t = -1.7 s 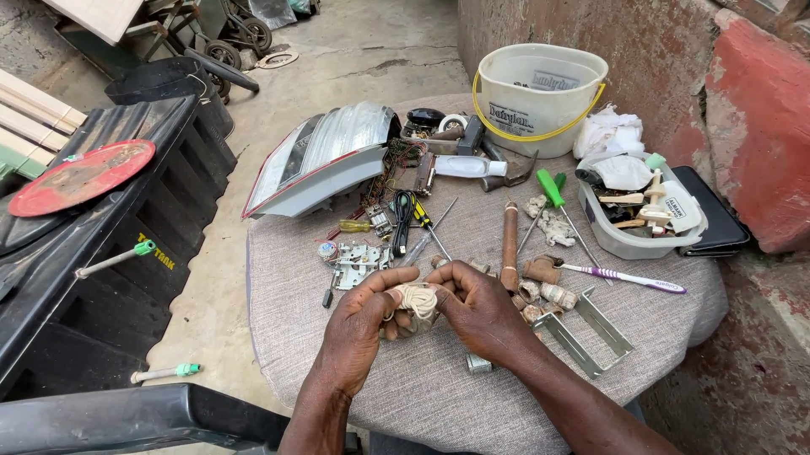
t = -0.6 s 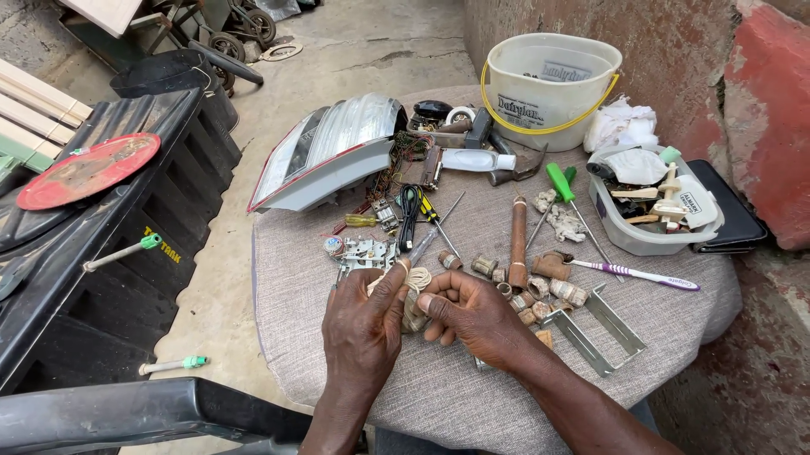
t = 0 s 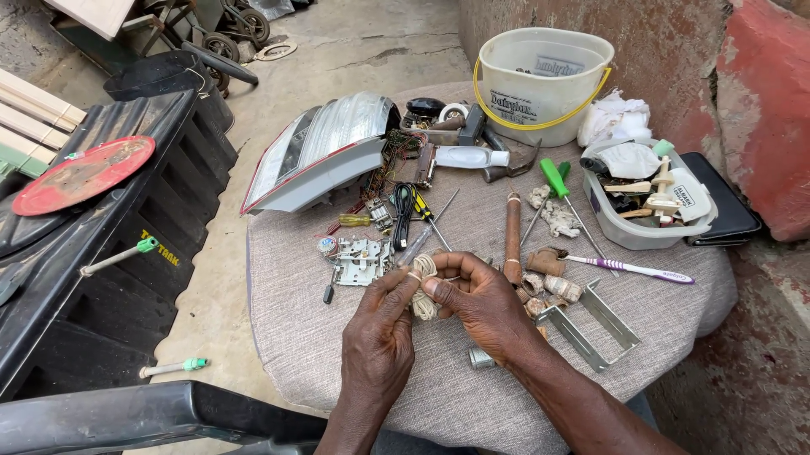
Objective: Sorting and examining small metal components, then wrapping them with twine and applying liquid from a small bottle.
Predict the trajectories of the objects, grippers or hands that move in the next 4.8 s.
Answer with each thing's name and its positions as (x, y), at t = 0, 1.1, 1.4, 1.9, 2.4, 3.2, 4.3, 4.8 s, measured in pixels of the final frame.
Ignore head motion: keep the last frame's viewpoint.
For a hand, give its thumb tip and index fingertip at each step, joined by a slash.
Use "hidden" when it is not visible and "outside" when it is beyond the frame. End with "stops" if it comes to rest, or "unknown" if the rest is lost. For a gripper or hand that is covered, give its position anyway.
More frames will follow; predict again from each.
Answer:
twine bundle with brass plumb bob: (423, 286) (446, 267) (443, 268) (432, 280) (426, 297) (422, 299) (414, 302) (427, 309)
left hand: (403, 305)/(418, 277) (430, 300)/(433, 296) (416, 294)/(417, 286) (412, 289)/(421, 277) (414, 305)/(424, 304) (408, 290)/(403, 296) (407, 297)/(421, 285) (408, 292)/(421, 281)
right hand: (425, 286)/(428, 266) (451, 279)/(452, 251) (450, 280)/(445, 254) (444, 291)/(437, 265) (440, 294)/(434, 265) (443, 298)/(424, 285) (419, 308)/(416, 302) (426, 300)/(424, 289)

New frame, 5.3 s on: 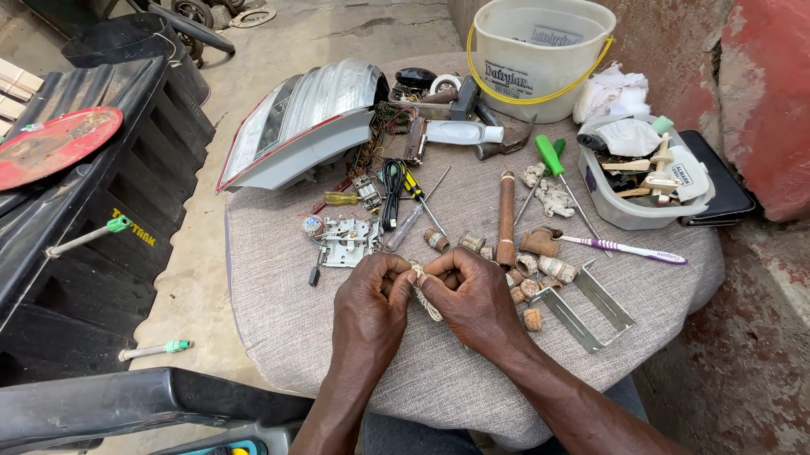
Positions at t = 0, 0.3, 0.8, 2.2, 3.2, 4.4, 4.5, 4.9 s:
twine bundle with brass plumb bob: (423, 291) (425, 286) (414, 289) (398, 270) (397, 276) (371, 270) (376, 277) (390, 284)
left hand: (409, 269)/(410, 268) (416, 273)/(408, 270) (401, 273)/(403, 269) (402, 274)/(392, 257) (395, 274)/(393, 270) (370, 272)/(360, 224) (363, 272)/(357, 226) (415, 309)/(384, 267)
right hand: (429, 277)/(427, 272) (426, 275)/(429, 277) (423, 277)/(413, 269) (432, 288)/(431, 287) (421, 278)/(417, 272) (403, 276)/(386, 277) (421, 264)/(399, 251) (572, 246)/(556, 235)

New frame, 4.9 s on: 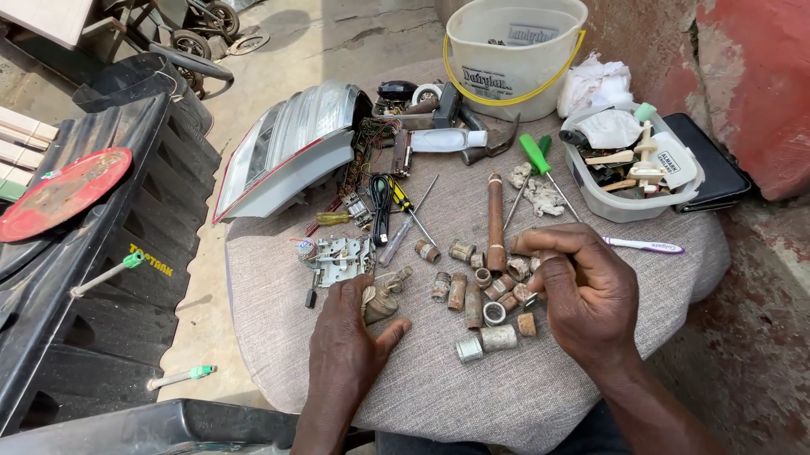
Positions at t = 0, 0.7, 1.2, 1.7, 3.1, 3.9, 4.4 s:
twine bundle with brass plumb bob: (380, 298) (453, 80) hidden hidden hidden hidden hidden
crumpled dirty rag: (540, 195) (540, 195) (540, 195) (540, 195) hidden (523, 202) (532, 193)
left hand: (407, 322)/(373, 282) (485, 91)/(449, 66) (547, 21)/(528, 24) (535, 32)/(530, 10) (549, 209)/(538, 202) (519, 214)/(524, 185) (520, 218)/(536, 187)
right hand: (547, 248)/(529, 239) (659, 241)/(642, 225) (649, 251)/(621, 250) (657, 245)/(644, 233) (649, 243)/(630, 230) (579, 232)/(569, 201) (536, 204)/(538, 178)

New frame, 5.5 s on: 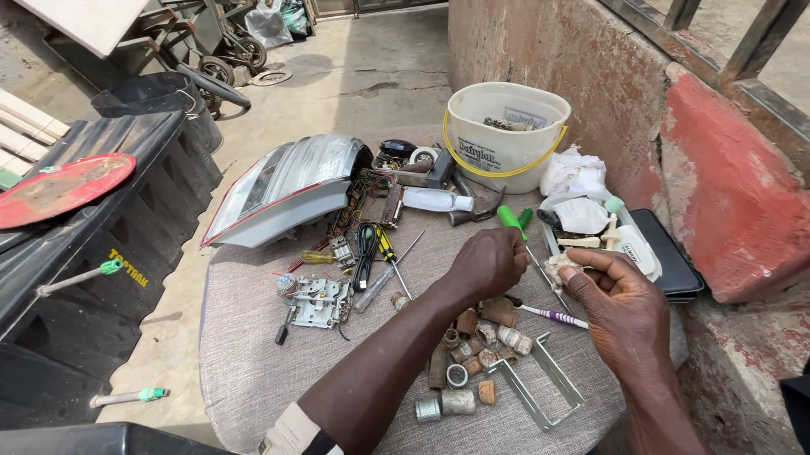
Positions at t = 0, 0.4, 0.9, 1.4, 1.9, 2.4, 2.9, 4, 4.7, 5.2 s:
crumpled dirty rag: (561, 269) (436, 315) (258, 289) (266, 259) stops
metal cassette mechanism: (318, 302) (318, 302) (318, 302) (318, 302) (318, 302) (318, 302) (333, 301) hidden (380, 190) (380, 190)
coiled black cable: (364, 255) (364, 255) (364, 255) (364, 255) (364, 255) (364, 255) (364, 255) (364, 255) (342, 267) (312, 296)
U-shaped metal bracket: (537, 384) (537, 384) (537, 384) (537, 384) (537, 384) (537, 384) (537, 384) (537, 384) (515, 388) (496, 384)
left hand: (523, 256)/(515, 258) (430, 335)/(434, 298) (269, 291)/(267, 274) (236, 297)/(236, 254) (353, 384)/(356, 369) (370, 369)/(366, 356) (333, 331)/(341, 260) (394, 188)/(387, 165) (341, 282)/(337, 258) (368, 258)/(370, 279)
right hand: (564, 270)/(569, 253) (450, 317)/(451, 299) (394, 369)/(382, 338) (458, 376)/(446, 359) (629, 321)/(624, 305) (617, 331)/(611, 315) (608, 329)/(601, 313) (597, 333)/(585, 316) (514, 350)/(510, 329) (502, 348)/(499, 327)

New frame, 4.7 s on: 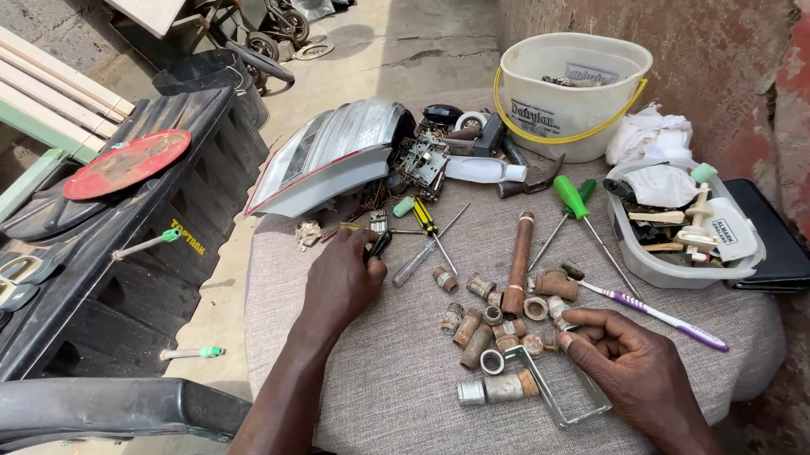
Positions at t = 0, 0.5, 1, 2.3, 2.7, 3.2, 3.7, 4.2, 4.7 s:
coiled black cable: (377, 245) (347, 274) (315, 303) (364, 306) (361, 308) (354, 319) (324, 318) stops
U-shaped metal bracket: (562, 384) (540, 377) (541, 378) (529, 316) (424, 231) (378, 241) stops
yellow and black screwdriver: (432, 231) (432, 231) (440, 247) (421, 234) stops
clear-handled tester screwdriver: (430, 245) (430, 245) (428, 257) (420, 284) (420, 284) (420, 284) (434, 269) (409, 278) (424, 242)
small wired metal component: (378, 222) hidden hidden (357, 241) stops
left hand: (376, 261)/(372, 236) (404, 237)/(406, 259) (448, 232)/(442, 218) (370, 300)/(370, 278) (355, 331)/(372, 295) (352, 305)/(356, 283) (440, 306)/(423, 288) (381, 314)/(398, 270) (403, 296)/(414, 274)
right hand: (562, 343)/(558, 320) (548, 339)/(545, 316) (551, 337)/(547, 318) (547, 288)/(548, 265) (446, 212)/(447, 202) (413, 223)/(409, 208) (518, 208)/(511, 197) (457, 263)/(426, 250) (453, 290)/(447, 271)

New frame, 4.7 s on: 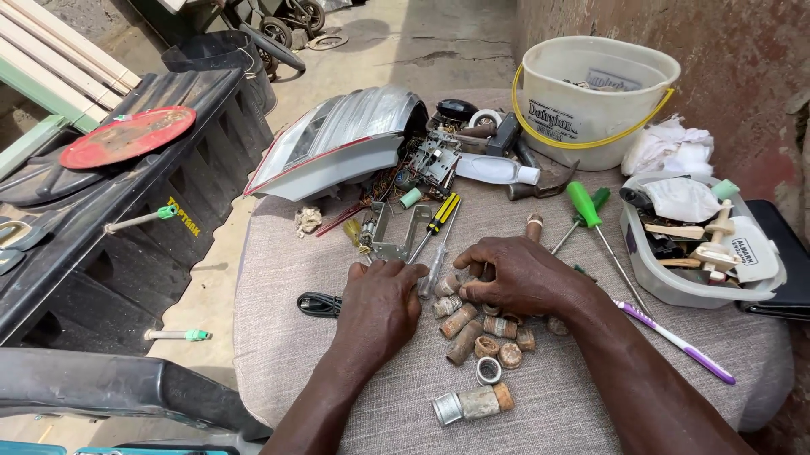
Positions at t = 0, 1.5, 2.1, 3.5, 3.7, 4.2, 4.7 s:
purple and white toothbrush: (658, 329) (639, 310) (627, 302) (550, 322) (551, 321) (547, 326) (538, 327)
short rusty pipe nipple: (447, 286) (460, 245) (462, 255) (425, 267) (425, 267) hidden hidden
galvanized pipe coupling: (466, 404) (466, 404) (466, 404) (434, 327) (432, 323) (422, 353) hidden
rusty threaded pipe stub: (504, 397) (504, 397) (504, 397) (481, 378) (481, 357) (476, 363) (476, 363)
brown pipe nipple: (463, 343) (463, 343) (463, 343) (436, 295) (436, 293) hidden hidden
rusty pipe nipple: (457, 321) (457, 321) (457, 321) (437, 279) (435, 278) hidden hidden
silver threaded pipe ring: (489, 369) (489, 369) (489, 369) (442, 308) (440, 307) hidden hidden
left hand: (414, 293)/(426, 270) (462, 243)/(459, 214) (477, 281)/(468, 266) (483, 387)/(476, 362) (496, 391)/(485, 354) (455, 292)/(448, 290) (465, 299)/(452, 301)
right hand: (466, 290)/(461, 271) (651, 324)/(641, 309) (635, 317)/(631, 299) (539, 348)/(541, 308) (543, 338)/(543, 314) (537, 337)/(539, 318) (529, 341)/(534, 322)

